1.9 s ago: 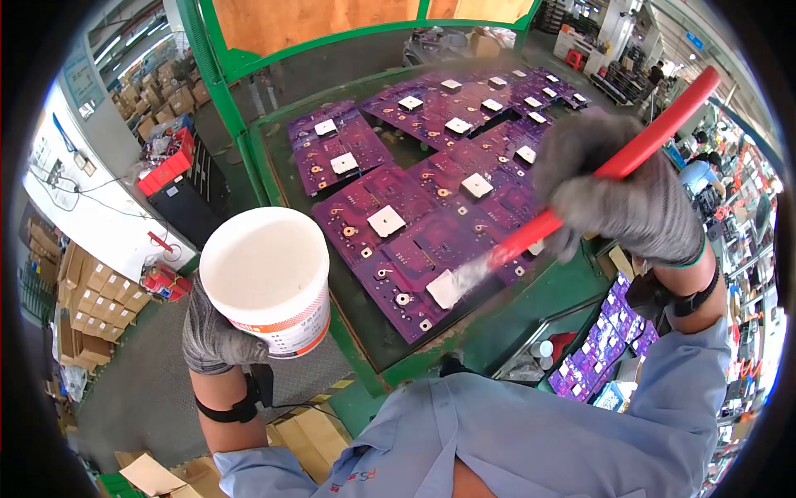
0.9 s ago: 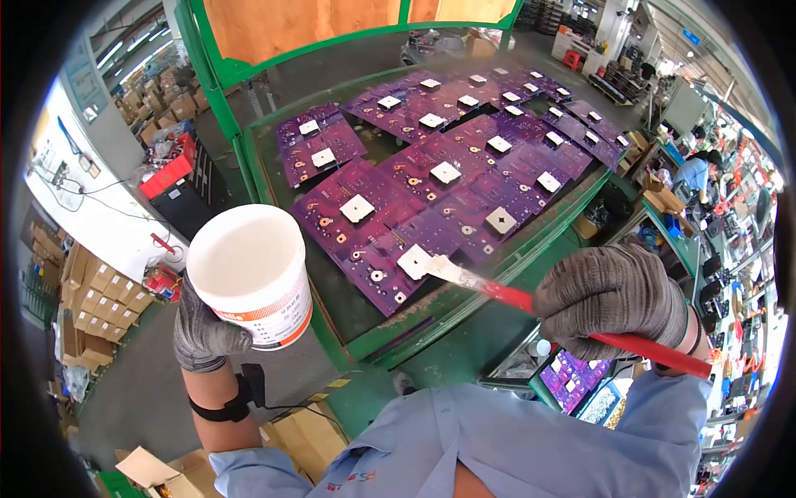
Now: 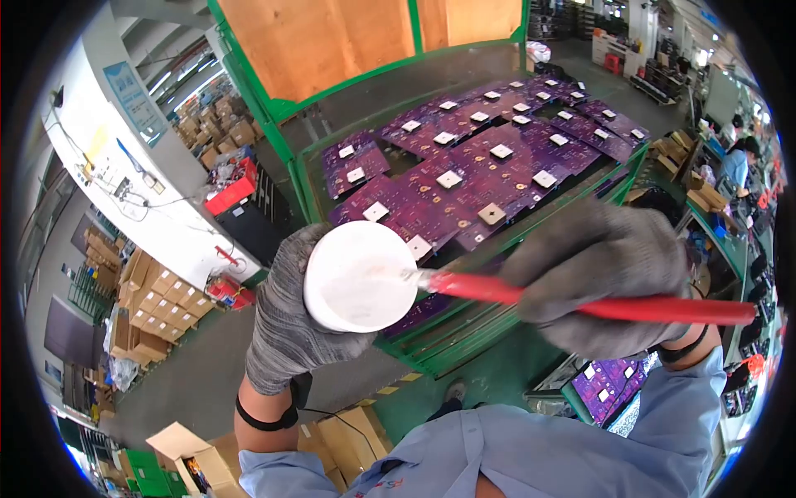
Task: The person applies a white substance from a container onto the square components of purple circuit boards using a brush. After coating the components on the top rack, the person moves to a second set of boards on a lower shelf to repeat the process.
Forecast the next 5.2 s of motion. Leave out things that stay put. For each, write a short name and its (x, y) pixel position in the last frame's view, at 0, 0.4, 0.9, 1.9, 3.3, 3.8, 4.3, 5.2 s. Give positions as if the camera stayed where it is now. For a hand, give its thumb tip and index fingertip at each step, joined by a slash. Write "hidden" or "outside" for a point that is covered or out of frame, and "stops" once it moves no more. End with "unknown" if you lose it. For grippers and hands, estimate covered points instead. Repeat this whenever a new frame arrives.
white plastic tub with orange label: (361, 278) (383, 267) (380, 270) (357, 293) hidden hidden hidden (358, 312)
red-handled brush: (575, 301) (528, 321) (539, 305) (532, 130) (562, 124) (569, 128) (536, 113) (495, 101)
left hand: (372, 332)/(330, 234) (392, 330)/(367, 223) (397, 335)/(369, 234) (344, 317)/(359, 277) unknown
right hand: (535, 303)/(534, 296) (473, 327)/(451, 287) (514, 348)/(497, 303) (518, 118)/(526, 128) (539, 118)/(550, 125) (545, 128)/(556, 136) (512, 117)/(524, 120) (479, 94)/(487, 100)

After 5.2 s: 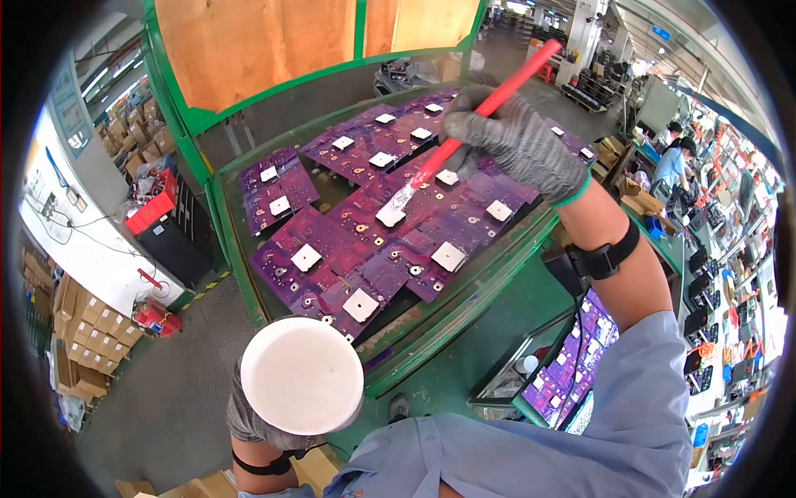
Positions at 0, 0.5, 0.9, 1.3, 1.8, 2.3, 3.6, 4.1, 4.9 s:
white plastic tub with orange label: (302, 377) (306, 378) (310, 385) (313, 378) (322, 382) (227, 377) (211, 349) (214, 349) (519, 472)
red-handled brush: (466, 129) (466, 127) (513, 109) (444, 114) (441, 109) (429, 103) (336, 143) (326, 140) (737, 417)
left hand: (274, 391)/(277, 363) (319, 426)/(297, 337) (310, 418)/(294, 342) (334, 441)/(308, 341) (335, 440)/(305, 333) (248, 436)/(224, 349) (217, 395)/(212, 325) (223, 396)/(215, 331) outside/(528, 440)
right hand: (450, 120)/(455, 126) (444, 118)/(455, 125) (484, 104)/(490, 102) (425, 108)/(428, 109) (421, 103)/(427, 108) (411, 97)/(417, 99) (320, 134)/(330, 135) (305, 130)/(319, 130) (739, 418)/(737, 392)

